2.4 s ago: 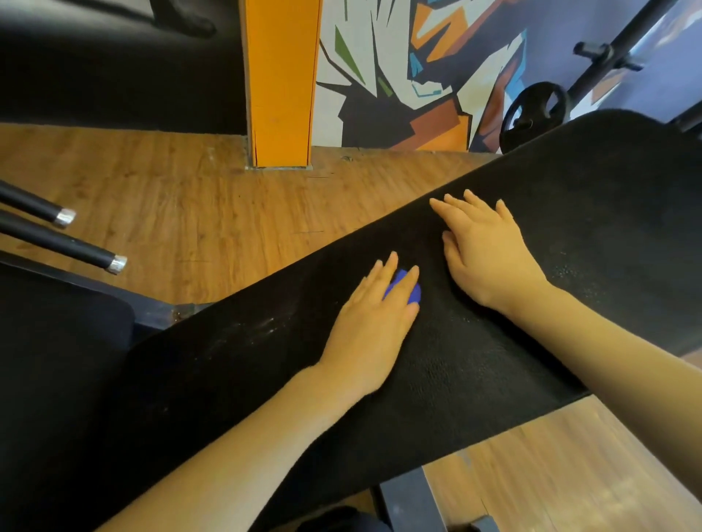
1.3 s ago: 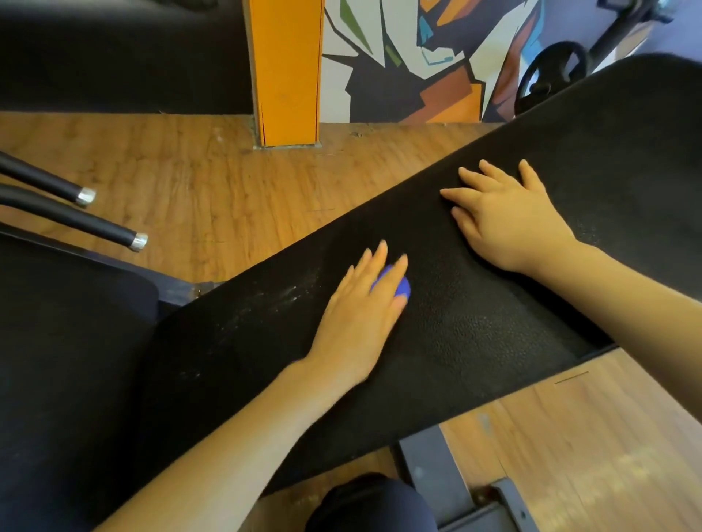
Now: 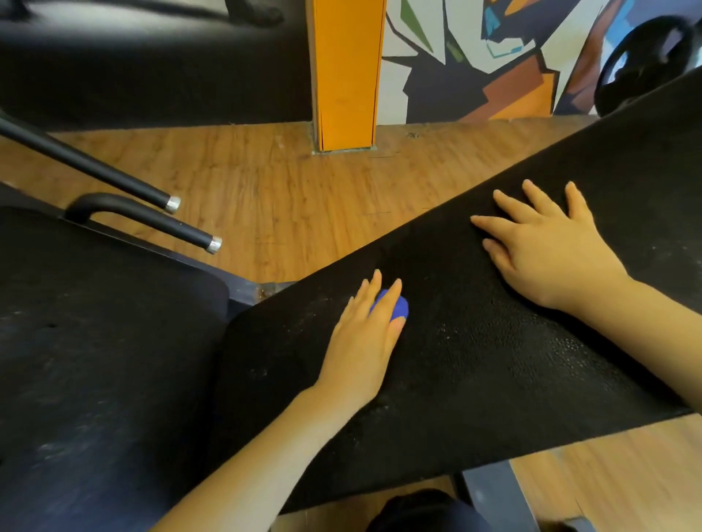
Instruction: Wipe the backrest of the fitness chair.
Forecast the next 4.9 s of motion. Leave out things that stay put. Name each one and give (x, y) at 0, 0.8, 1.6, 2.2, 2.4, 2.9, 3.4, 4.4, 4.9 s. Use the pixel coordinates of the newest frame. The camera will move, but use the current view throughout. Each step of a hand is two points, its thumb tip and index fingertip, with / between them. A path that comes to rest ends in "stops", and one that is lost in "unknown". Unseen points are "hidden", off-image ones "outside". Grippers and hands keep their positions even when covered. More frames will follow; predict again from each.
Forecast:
blue and gray cleaning cloth: (388, 307) (357, 301) (330, 278) (312, 325) (306, 294) (296, 290) (307, 315) (309, 300) (316, 281)
left hand: (396, 314)/(396, 271) (365, 306)/(359, 268) (335, 280)/(330, 256) (319, 329)/(314, 295) (309, 295)/(304, 270) (298, 289)/(289, 269) (312, 315)/(293, 283) (300, 287)/(302, 266) (273, 253)/(272, 268)
right hand: (485, 238)/(472, 212) (482, 242)/(467, 219) (482, 244)/(465, 220) (443, 260)/(427, 235) (441, 260)/(426, 236) (442, 262)/(427, 237) (440, 260)/(425, 236) (309, 271)/(333, 274) (356, 256)/(373, 259)

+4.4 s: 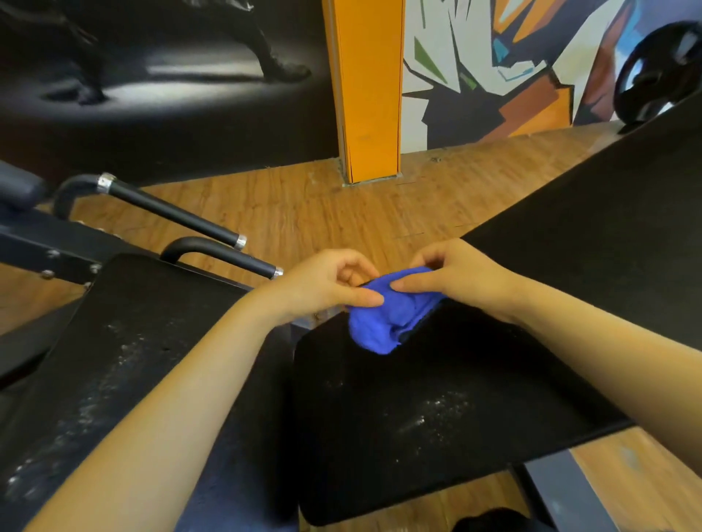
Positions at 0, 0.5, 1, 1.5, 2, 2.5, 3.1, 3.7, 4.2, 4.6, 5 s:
blue and gray cleaning cloth: (391, 309) (395, 293) (399, 302) (410, 337) (418, 379) (403, 355) (404, 326) (427, 325) (436, 318) (467, 269) (487, 255)
left hand: (383, 298)/(381, 281) (359, 272)/(358, 284) (331, 261)/(342, 271) (358, 286)/(368, 287) (376, 334)/(377, 315) (363, 335)/(357, 333) (382, 288)/(387, 283) (460, 321)/(456, 285) (463, 311)/(458, 280) (494, 256)/(487, 228) (517, 229)/(507, 201)
right hand: (390, 285)/(407, 286) (428, 269)/(442, 271) (462, 266)/(462, 273) (450, 283)/(453, 276) (433, 341)/(431, 305) (421, 327)/(420, 327) (402, 318)/(393, 308) (534, 263)/(515, 233) (570, 257)/(548, 223) (574, 256)/(547, 222) (568, 258)/(545, 222)

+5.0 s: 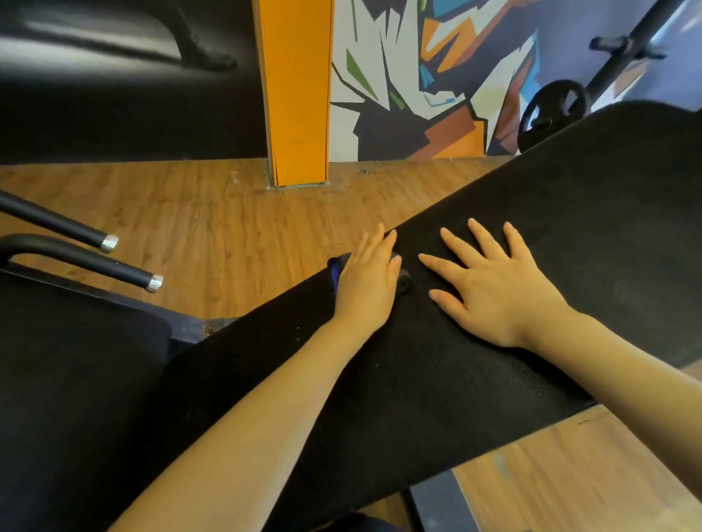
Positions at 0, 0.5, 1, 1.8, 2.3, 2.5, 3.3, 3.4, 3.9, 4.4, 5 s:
blue and gray cleaning cloth: (369, 276) (387, 275) (385, 325) (339, 370) (376, 374) (385, 371) (361, 337) (357, 371) (341, 378) (311, 371) (305, 346)
left hand: (397, 253)/(391, 223) (404, 269)/(390, 231) (395, 326)/(414, 294) (335, 374)/(358, 338) (387, 363)/(406, 327) (381, 373)/(409, 341) (362, 334)/(377, 300) (356, 372)/(373, 335) (344, 379)/(359, 344) (310, 369)/(321, 334) (312, 330)/(309, 298)
right hand: (430, 287)/(418, 248) (431, 287)/(421, 246) (436, 288)/(423, 247) (432, 288)/(422, 250) (433, 287)/(424, 249) (435, 290)/(424, 250) (403, 299)/(390, 265) (402, 298)/(389, 264) (394, 295)/(381, 264) (394, 291)/(381, 262) (332, 311)/(323, 279)

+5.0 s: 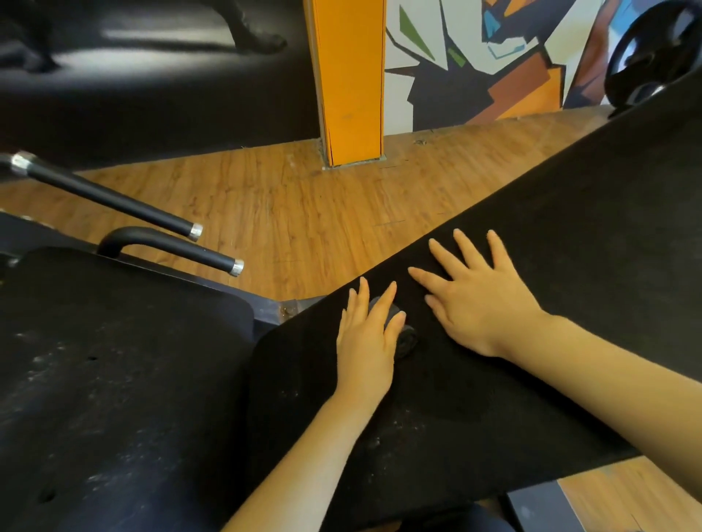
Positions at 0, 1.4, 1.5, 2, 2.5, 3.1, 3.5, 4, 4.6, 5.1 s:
blue and gray cleaning cloth: (391, 326) (386, 305) (385, 342) (379, 346) (368, 345) (374, 306) (375, 301) (366, 327) (375, 316) (381, 321)
left hand: (398, 310)/(392, 276) (392, 291)/(387, 259) (393, 337)/(391, 300) (385, 341)/(383, 304) (370, 336)/(371, 299) (377, 292)/(370, 260) (383, 290)/(355, 251) (373, 329)/(373, 305) (352, 307)/(359, 287) (377, 341)/(384, 305)
right hand: (422, 290)/(408, 256) (409, 310)/(407, 263) stops

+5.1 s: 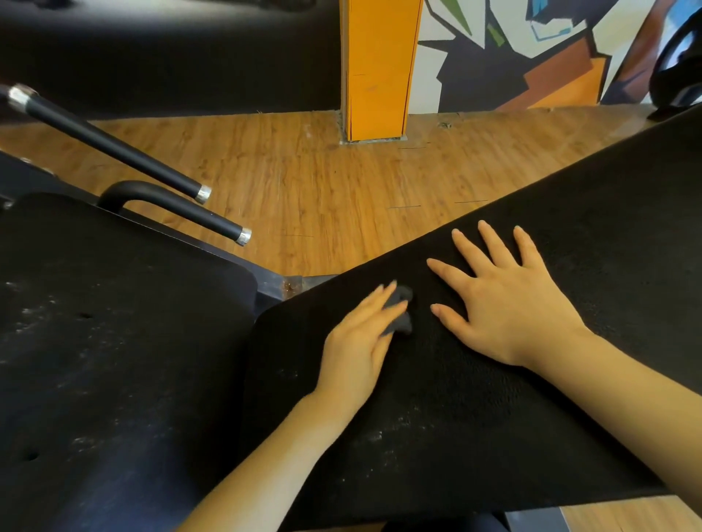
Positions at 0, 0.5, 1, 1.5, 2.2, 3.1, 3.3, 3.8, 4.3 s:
blue and gray cleaning cloth: (395, 310) (402, 273) (399, 314) (384, 353) (400, 260) (353, 282) (350, 345) (336, 353) (344, 345)
left hand: (389, 331)/(400, 294) (399, 292)/(406, 261) (404, 331)/(413, 288) (398, 373)/(404, 327) (402, 261)/(402, 233) (351, 286)/(352, 257) (353, 353)/(360, 310) (353, 371)/(352, 322) (351, 346)/(352, 315)
right hand: (433, 303)/(430, 253) (433, 302)/(430, 253) (433, 303)/(428, 252) (433, 302)/(429, 251) (439, 296)/(431, 253) (376, 309)/(371, 268) stops

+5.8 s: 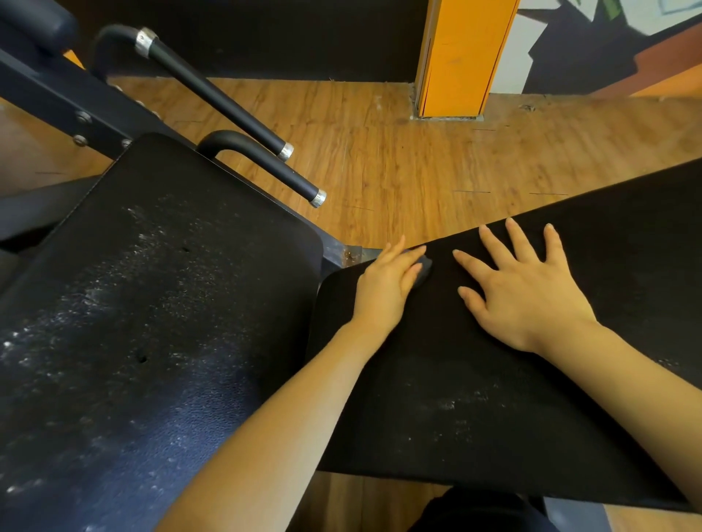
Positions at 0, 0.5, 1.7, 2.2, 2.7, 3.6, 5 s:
blue and gray cleaning cloth: (415, 270) (402, 266) (374, 288) (365, 325) (350, 344) (342, 276) (483, 353)
left hand: (415, 264)/(420, 242) (402, 261)/(405, 241) (374, 283)/(377, 259) (364, 317)/(367, 287) (346, 342)/(355, 311) (335, 275)/(337, 257) (471, 348)/(485, 309)
right hand: (457, 281)/(455, 239) (458, 282)/(454, 239) (409, 306)/(408, 263) (408, 307)/(406, 263) (409, 307)/(407, 264) (408, 305)/(406, 262) (562, 279)/(545, 237)

